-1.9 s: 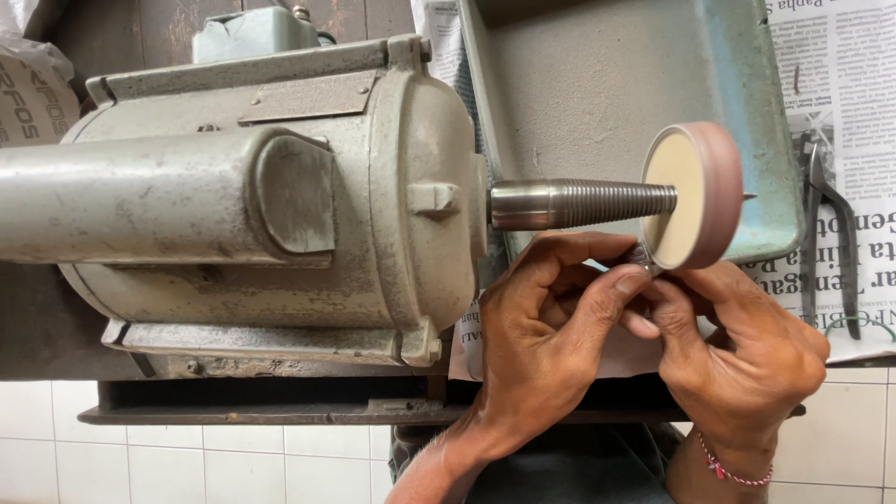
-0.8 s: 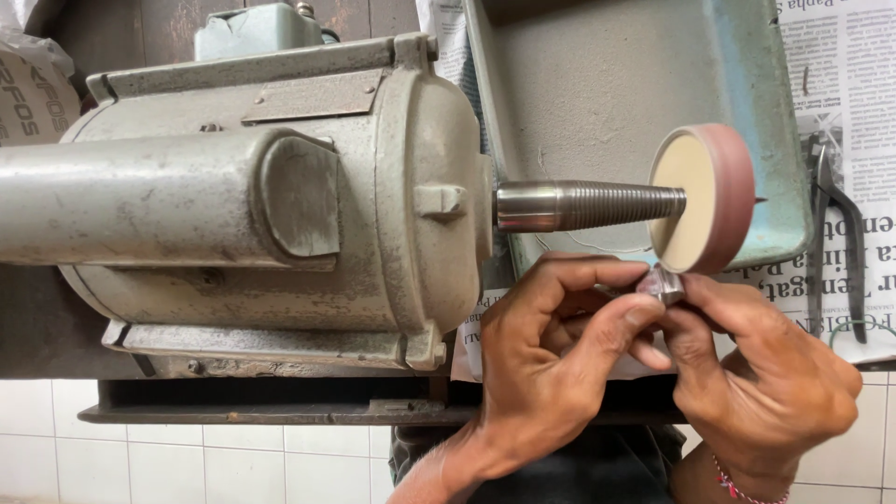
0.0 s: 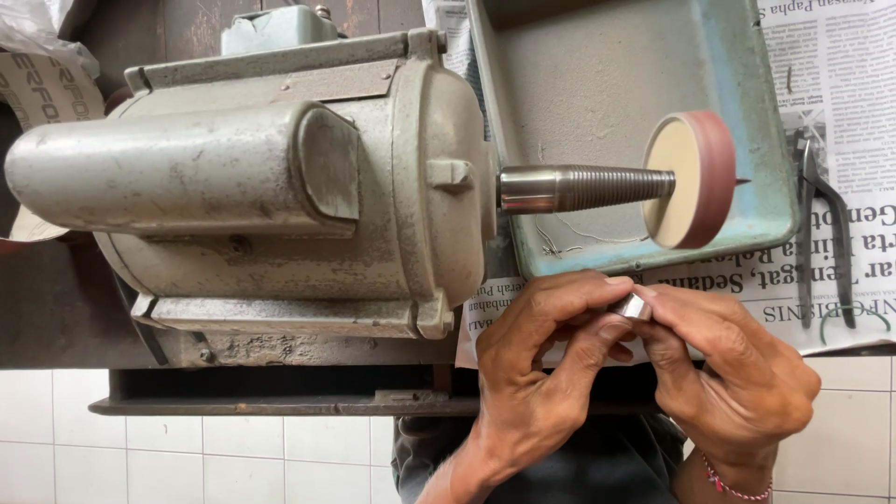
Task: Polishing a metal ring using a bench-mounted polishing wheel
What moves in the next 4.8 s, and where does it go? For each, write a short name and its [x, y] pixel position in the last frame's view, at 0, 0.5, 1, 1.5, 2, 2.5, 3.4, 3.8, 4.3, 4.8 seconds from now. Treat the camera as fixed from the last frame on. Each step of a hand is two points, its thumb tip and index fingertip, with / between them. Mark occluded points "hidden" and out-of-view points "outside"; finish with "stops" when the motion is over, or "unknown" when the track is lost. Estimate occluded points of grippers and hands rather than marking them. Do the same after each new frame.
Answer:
silver metal ring: [634, 307] [634, 318] [649, 274] [652, 249] [650, 244] [648, 240] [646, 238] [669, 300] [664, 270] [661, 262]
left hand: [616, 319]/[620, 287] [631, 344]/[631, 293] [656, 295]/[656, 261] [660, 269]/[657, 244] [657, 261]/[661, 237] [657, 254]/[658, 237] [656, 253]/[652, 246] [676, 330]/[676, 282] [669, 299]/[665, 265] [666, 288]/[660, 252]
right hand: [653, 318]/[650, 300] [653, 331]/[650, 322] [673, 290]/[669, 287] [689, 256]/[673, 266] [685, 253]/[673, 256] [682, 247]/[668, 254] [671, 246]/[666, 252] [695, 318]/[685, 312] [696, 278]/[684, 279] [691, 262]/[675, 269]

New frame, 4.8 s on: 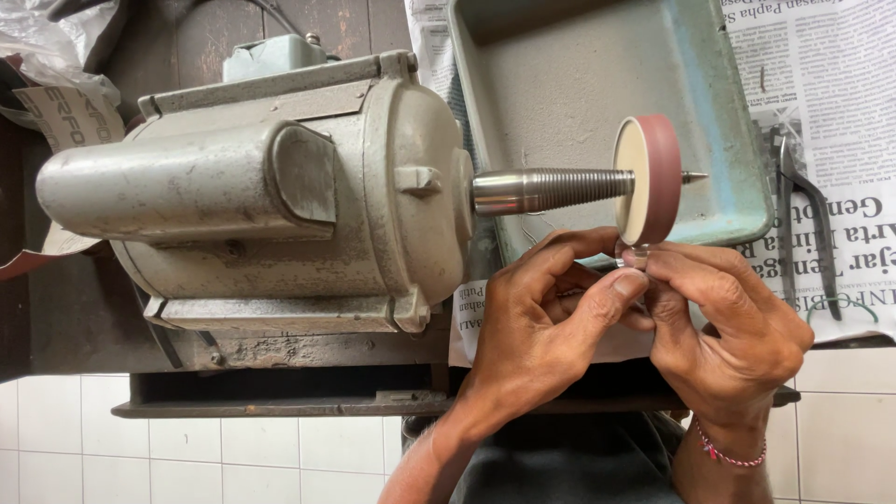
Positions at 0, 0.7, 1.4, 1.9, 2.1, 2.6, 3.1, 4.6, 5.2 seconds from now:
silver metal ring: [631, 258] [630, 252] [632, 277] [646, 319] [628, 312] [609, 314] [606, 319] [603, 315] [605, 308]
left hand: [634, 281]/[631, 248] [636, 271]/[630, 251] [636, 306]/[629, 280] [644, 347]/[642, 296] [624, 338]/[625, 284] [600, 336]/[606, 289] [599, 344]/[603, 298] [599, 328]/[587, 295] [593, 324]/[592, 284]
right hand: [660, 256]/[645, 264] [672, 252]/[648, 260] [663, 284]/[649, 282] [656, 346]/[658, 326] [651, 331]/[651, 317] [629, 332]/[635, 317] [630, 334]/[632, 319] [631, 319]/[635, 300] [632, 319]/[636, 298]

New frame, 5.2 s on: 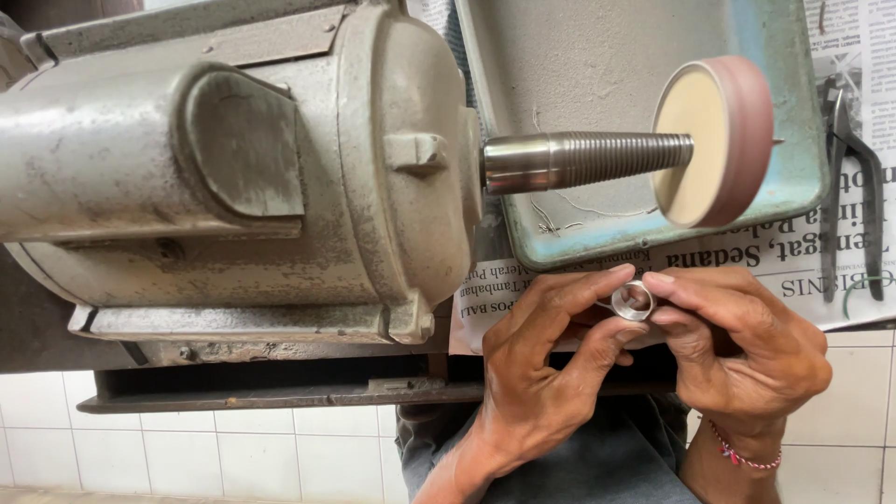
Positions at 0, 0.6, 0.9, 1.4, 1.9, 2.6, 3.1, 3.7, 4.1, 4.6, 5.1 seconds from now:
silver metal ring: [633, 300] [634, 296] [641, 308] [640, 304] [652, 311] [688, 297] [701, 295] [704, 276] [701, 253] [698, 244] [695, 239]
blue-green plastic tray: [643, 91] [643, 91] [643, 91] [643, 91] [643, 91] [643, 91] [640, 88] [636, 118] stops
left hand: [622, 322]/[622, 275] [625, 322]/[625, 269] [626, 328]/[641, 280] [627, 321]/[641, 276] [634, 326]/[641, 284] [678, 315]/[690, 271] [634, 308]/[630, 278] [694, 301]/[696, 263] [689, 270]/[679, 238] [681, 252]/[682, 222] [675, 239]/[676, 210]
right hand: [661, 310]/[665, 284] [655, 316]/[661, 281] [659, 320]/[667, 293] [661, 310]/[670, 288] [663, 335]/[687, 304] [717, 321]/[715, 304] [721, 326]/[726, 294] [733, 305]/[723, 276] [729, 262]/[749, 248] [728, 239]/[741, 231] [725, 216]/[735, 220]

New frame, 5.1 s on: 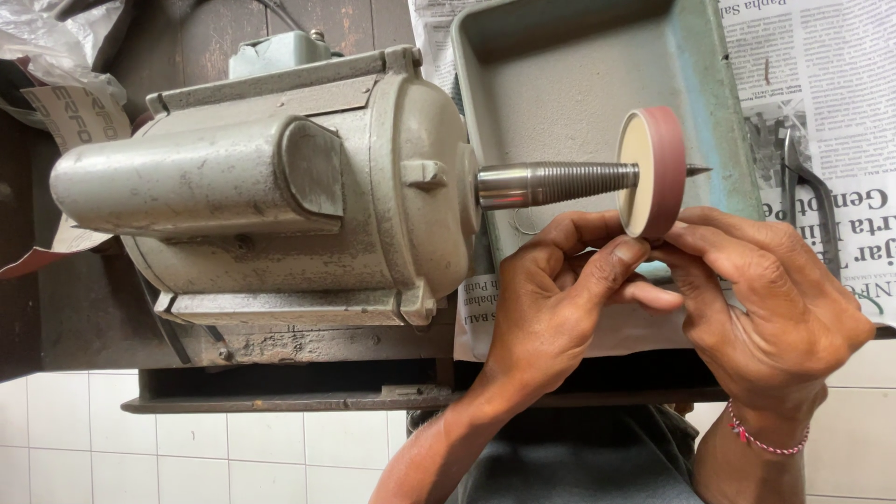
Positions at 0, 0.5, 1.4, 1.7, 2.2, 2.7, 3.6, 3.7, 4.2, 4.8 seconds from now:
silver metal ring: [651, 244] [664, 268] [650, 251] [646, 249] [648, 241] [651, 241] [649, 242] [650, 242] [652, 242] [667, 258]
left hand: [632, 242]/[639, 222] [665, 302]/[658, 254] [652, 276]/[644, 249] [650, 266]/[641, 241] [643, 250]/[643, 226] [642, 251]/[638, 228] [632, 239]/[640, 222] [634, 239]/[641, 219] [637, 239]/[642, 225] [667, 288]/[654, 255]
right hand: [672, 224]/[679, 226] [686, 280]/[694, 280] [678, 261]/[683, 251] [683, 258]/[681, 248] [669, 232]/[677, 237] [664, 235]/[676, 234] [664, 225]/[680, 235] [665, 223]/[681, 234] [664, 224]/[682, 232] [709, 278]/[702, 267]

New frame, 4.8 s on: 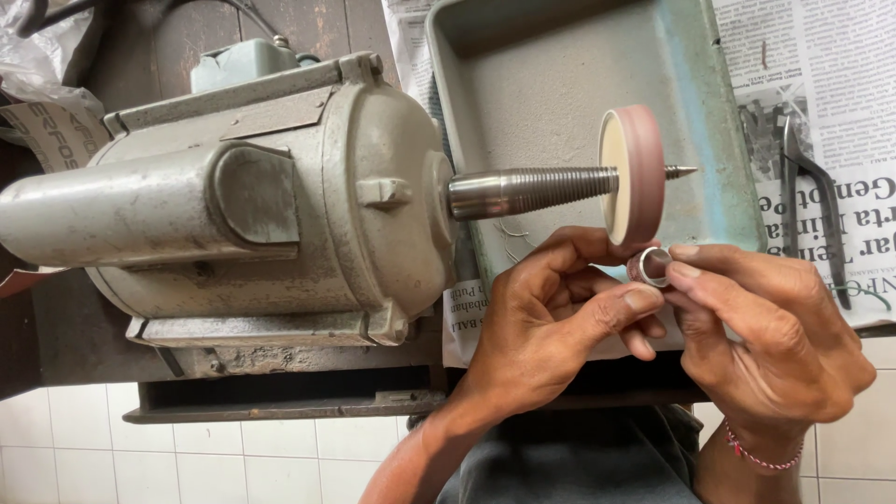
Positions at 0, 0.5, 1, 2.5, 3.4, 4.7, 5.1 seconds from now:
silver metal ring: [651, 266] [637, 252] [638, 249] [640, 255] [636, 249] [645, 322] [637, 278]
left hand: [651, 299]/[638, 262] [633, 261]/[645, 240] [625, 251]/[640, 241] [634, 272]/[640, 244] [623, 252]/[633, 234] [631, 352]/[647, 294] [628, 305]/[637, 265]
right hand: [695, 287]/[688, 276] [677, 242]/[671, 249] [658, 232]/[670, 241] [657, 266]/[667, 254] [654, 231]/[665, 240] [647, 351]/[674, 340] [653, 300]/[660, 289]

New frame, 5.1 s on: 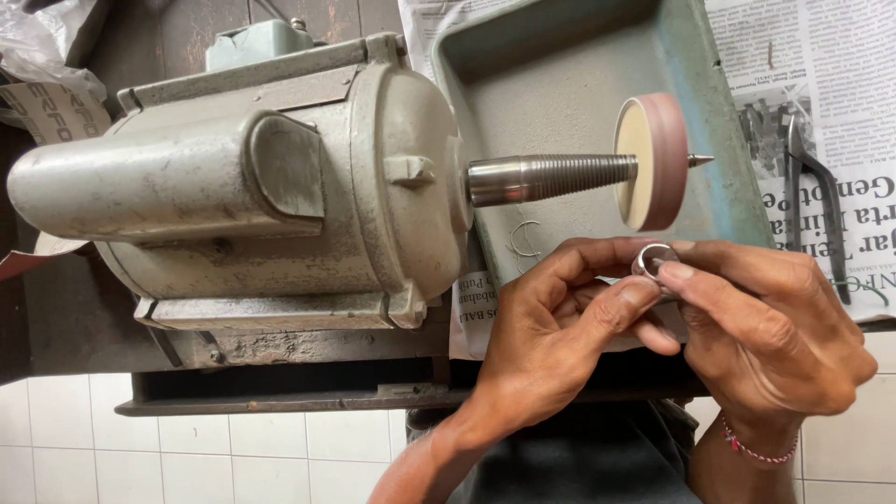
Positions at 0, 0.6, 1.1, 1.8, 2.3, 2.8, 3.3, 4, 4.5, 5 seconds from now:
silver metal ring: [654, 263] [651, 246] [652, 237] [665, 258] [656, 271] [656, 275] [651, 277] [652, 273] [646, 272] [643, 287]
left hand: [646, 289]/[653, 252] [649, 257]/[650, 243] [643, 246]/[644, 236] [657, 281]/[668, 243] [640, 285]/[659, 240] [638, 287]/[662, 239] [625, 278]/[643, 252] [646, 301]/[648, 250] [644, 298]/[640, 252] [628, 282]/[633, 257]
right hand: [670, 285]/[678, 274] [692, 232]/[689, 243] [675, 217]/[681, 230] [707, 280]/[699, 276] [698, 302]/[708, 286] [680, 290]/[703, 268] [670, 293]/[704, 281] [680, 293]/[706, 277] [679, 289]/[697, 277] [652, 311]/[684, 286]

